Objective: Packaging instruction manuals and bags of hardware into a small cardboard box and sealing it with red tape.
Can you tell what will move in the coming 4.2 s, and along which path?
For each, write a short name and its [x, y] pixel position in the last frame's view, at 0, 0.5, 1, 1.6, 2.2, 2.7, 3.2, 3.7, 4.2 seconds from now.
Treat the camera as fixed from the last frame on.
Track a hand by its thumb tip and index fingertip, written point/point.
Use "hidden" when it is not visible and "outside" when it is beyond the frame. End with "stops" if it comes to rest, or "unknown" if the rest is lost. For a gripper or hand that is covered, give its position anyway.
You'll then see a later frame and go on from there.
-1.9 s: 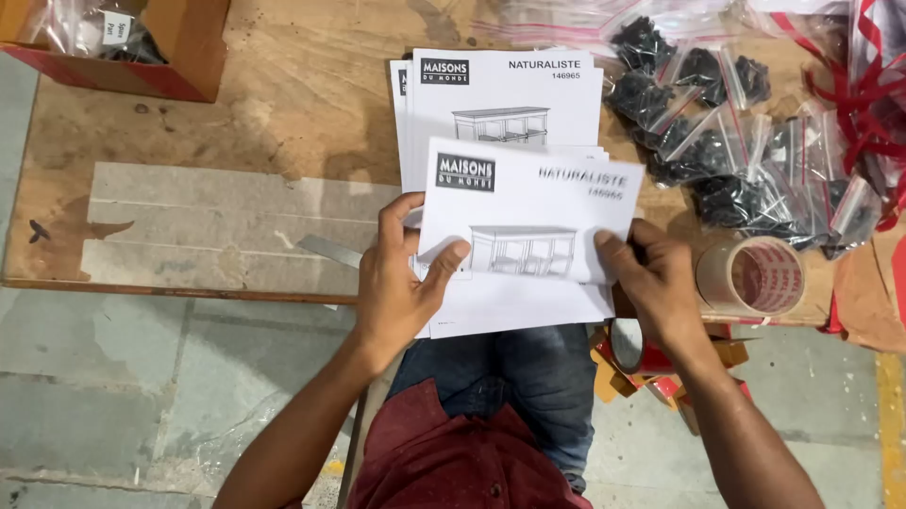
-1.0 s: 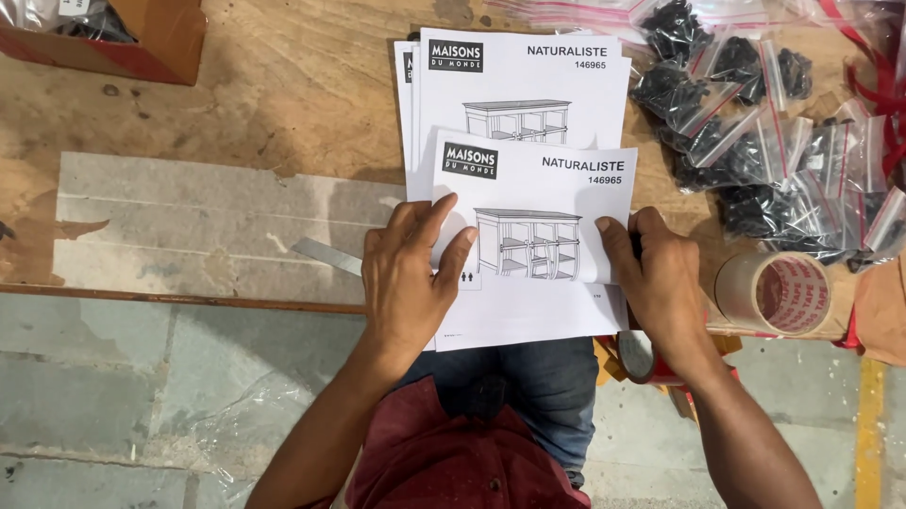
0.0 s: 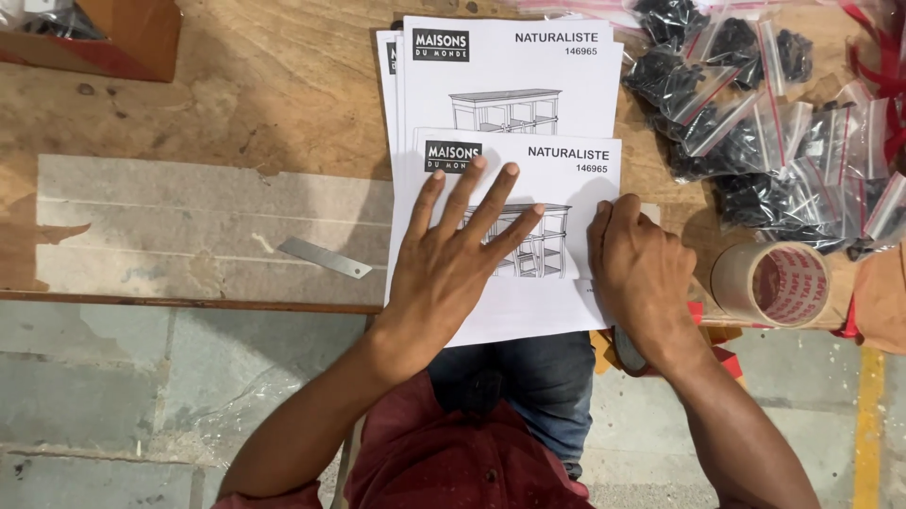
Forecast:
folded white instruction manual: [518, 212] [520, 214] [517, 220] [511, 218] [525, 219] [517, 220] [520, 214] [515, 217] [505, 227]
left hand: [459, 241]/[543, 209] [505, 248]/[538, 210] [553, 263]/[551, 199] [550, 261]/[551, 195] [516, 257]/[511, 185] [481, 258]/[499, 210] [489, 276]/[503, 211] [471, 311]/[494, 273] [405, 311]/[419, 270]
right hand: [603, 210]/[621, 230] [599, 215]/[619, 235] [595, 216]/[613, 237] [582, 222]/[617, 186] [510, 251]/[576, 172] [494, 272]/[521, 204] [552, 272]/[581, 211] [574, 277]/[603, 221] [545, 314]/[538, 256]

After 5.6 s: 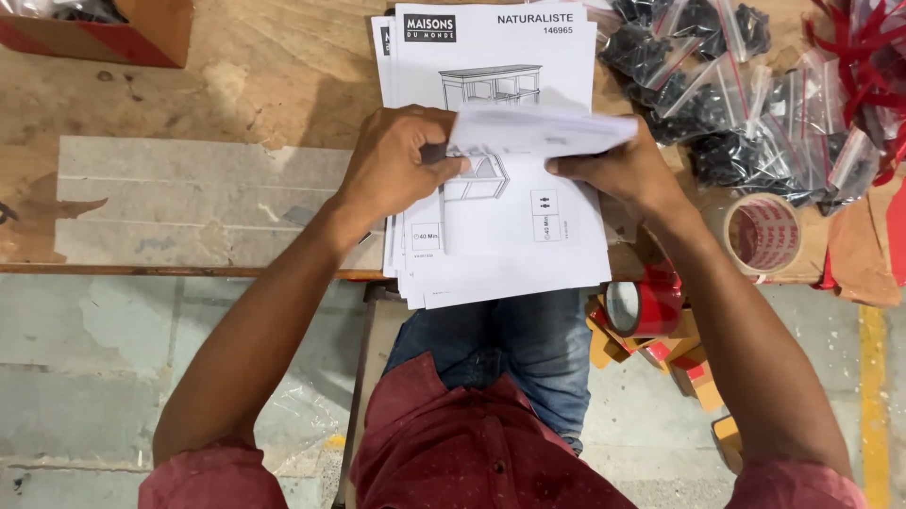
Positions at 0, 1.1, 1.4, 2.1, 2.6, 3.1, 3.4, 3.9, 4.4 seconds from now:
folded white instruction manual: [527, 173] [507, 215] stops
left hand: [469, 163]/[464, 154] [444, 194]/[485, 190] [453, 194]/[479, 189] [447, 192]/[473, 186] [453, 184]/[463, 183] [443, 175]/[458, 159] [438, 176]/[455, 158] [433, 185]/[444, 181] [506, 252]/[513, 189]
right hand: [554, 170]/[553, 150] [579, 203]/[517, 199] [576, 207]/[515, 196] [561, 211]/[508, 191] [556, 211]/[514, 181] [560, 214]/[512, 185] stops

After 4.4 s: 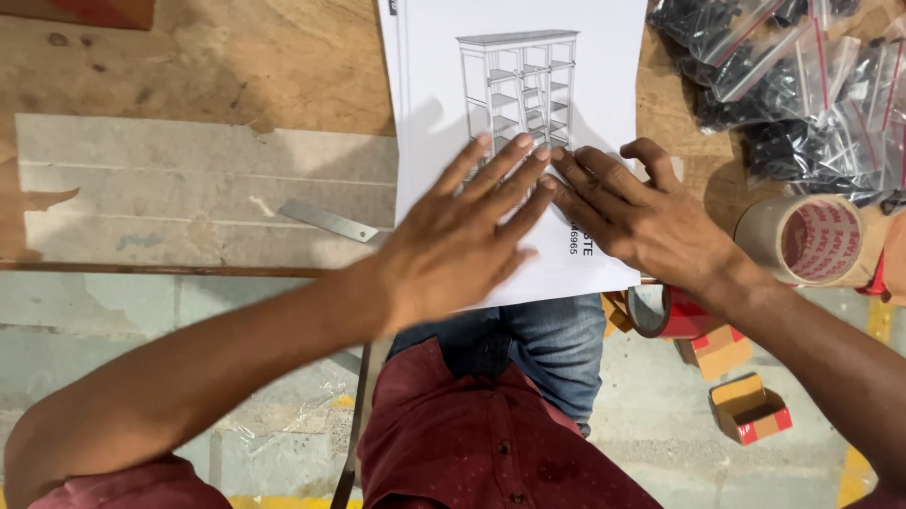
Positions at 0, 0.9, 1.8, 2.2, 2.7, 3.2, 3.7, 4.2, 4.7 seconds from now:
folded white instruction manual: [531, 215] [538, 212] [612, 222] [608, 270] [571, 301] [655, 224] [733, 213] [700, 148] [538, 133]
small cardboard box: [78, 13] [78, 13] [78, 13] [78, 13] [78, 13] outside [191, 35] [622, 121] [615, 111]
clear zip bag of spare parts: hidden hidden outside outside outside [78, 44] [180, 79] [565, 154] hidden
left hand: [534, 257]/[545, 184] [532, 285]/[512, 162] [541, 244]/[554, 209] [503, 293]/[568, 291] [518, 359]/[527, 368] outside [394, 74]/[381, 108] [675, 231]/[684, 204] [590, 195]/[602, 131]
right hand: [594, 206]/[547, 181] [652, 222]/[602, 189] [668, 220]/[654, 205] [668, 245]/[661, 243] [609, 315]/[591, 270] [681, 261]/[669, 256] [745, 259]/[732, 245] [784, 210]/[806, 222] [621, 164]/[638, 169]

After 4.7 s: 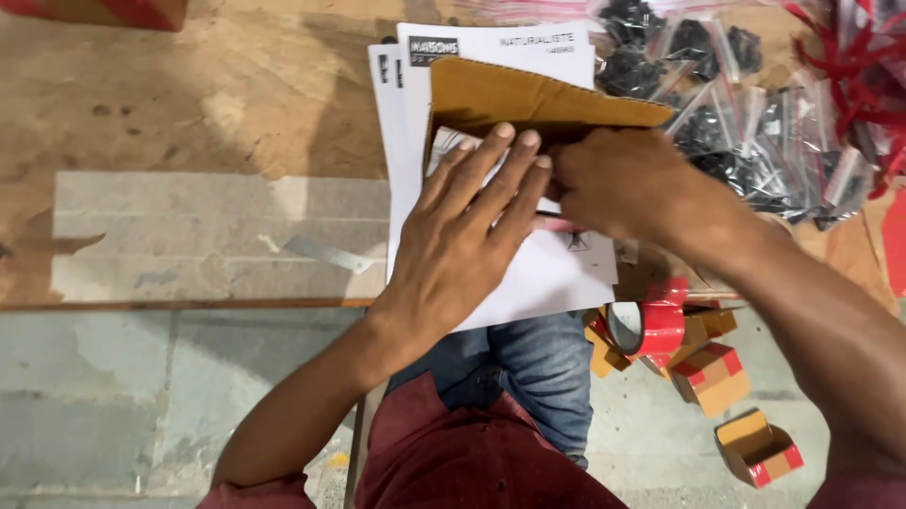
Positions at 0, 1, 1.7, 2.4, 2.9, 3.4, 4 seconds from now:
folded white instruction manual: [488, 173] [492, 181] [496, 162] [474, 146] stops
small cardboard box: [538, 148] [503, 164] [508, 152] [489, 138] stops
red tape roll: [644, 327] [644, 327] [627, 318] [645, 324] [635, 346] [659, 352] [768, 419]
left hand: [533, 221]/[532, 166] [521, 225]/[535, 169] [490, 178]/[563, 135] [638, 311]/[676, 298] [645, 308]/[672, 295] [637, 297]/[676, 304] [713, 397]/[700, 376]
right hand: [564, 193]/[583, 197] [715, 315]/[725, 314] [650, 303]/[661, 299] [631, 323]/[652, 290] [629, 318]/[628, 295] [666, 343]/[660, 332] [717, 427]/[729, 402]

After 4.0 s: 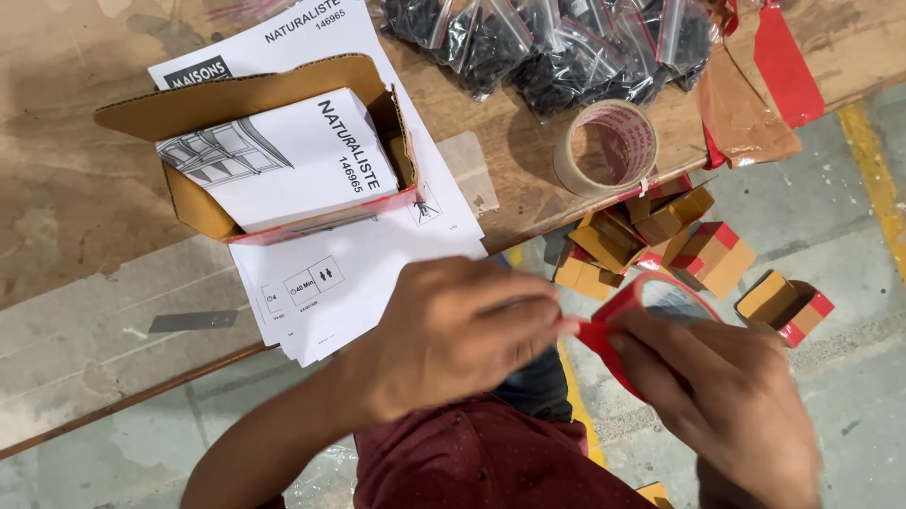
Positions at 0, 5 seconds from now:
red tape roll: [654, 332] [581, 267]
left hand: [566, 334]/[549, 315] outside/[521, 489]
right hand: [629, 352]/[633, 320] [596, 227]/[620, 230]

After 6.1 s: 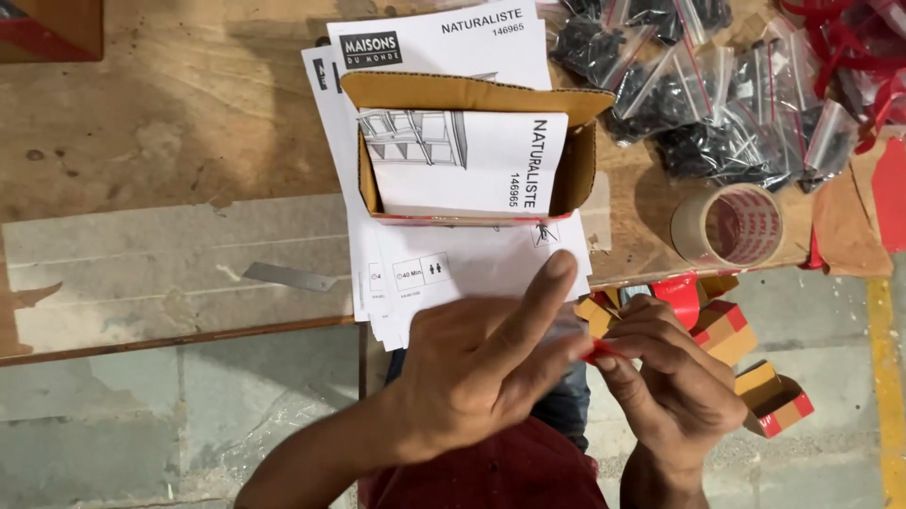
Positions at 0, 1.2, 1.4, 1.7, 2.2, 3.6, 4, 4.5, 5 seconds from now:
folded white instruction manual: [464, 163] [235, 368] [204, 397] [376, 347] [476, 343] [424, 332] [437, 333] [440, 333] [445, 334]
piece of red tape: [600, 351] [659, 312] [662, 313] [667, 322] [664, 320] [664, 351] [662, 353] [658, 349] [654, 344]
clear zip bag of spare parts: hidden [466, 212] [466, 212] [466, 212] [457, 209] [401, 220] [409, 216] stops
right hand: [601, 353]/[619, 337] [663, 320]/[672, 316] [667, 321]/[676, 323] [665, 324]/[674, 320] [667, 321]/[673, 320] [664, 349]/[658, 349] [665, 352]/[662, 352] [664, 348]/[659, 350] [659, 342]/[654, 347]

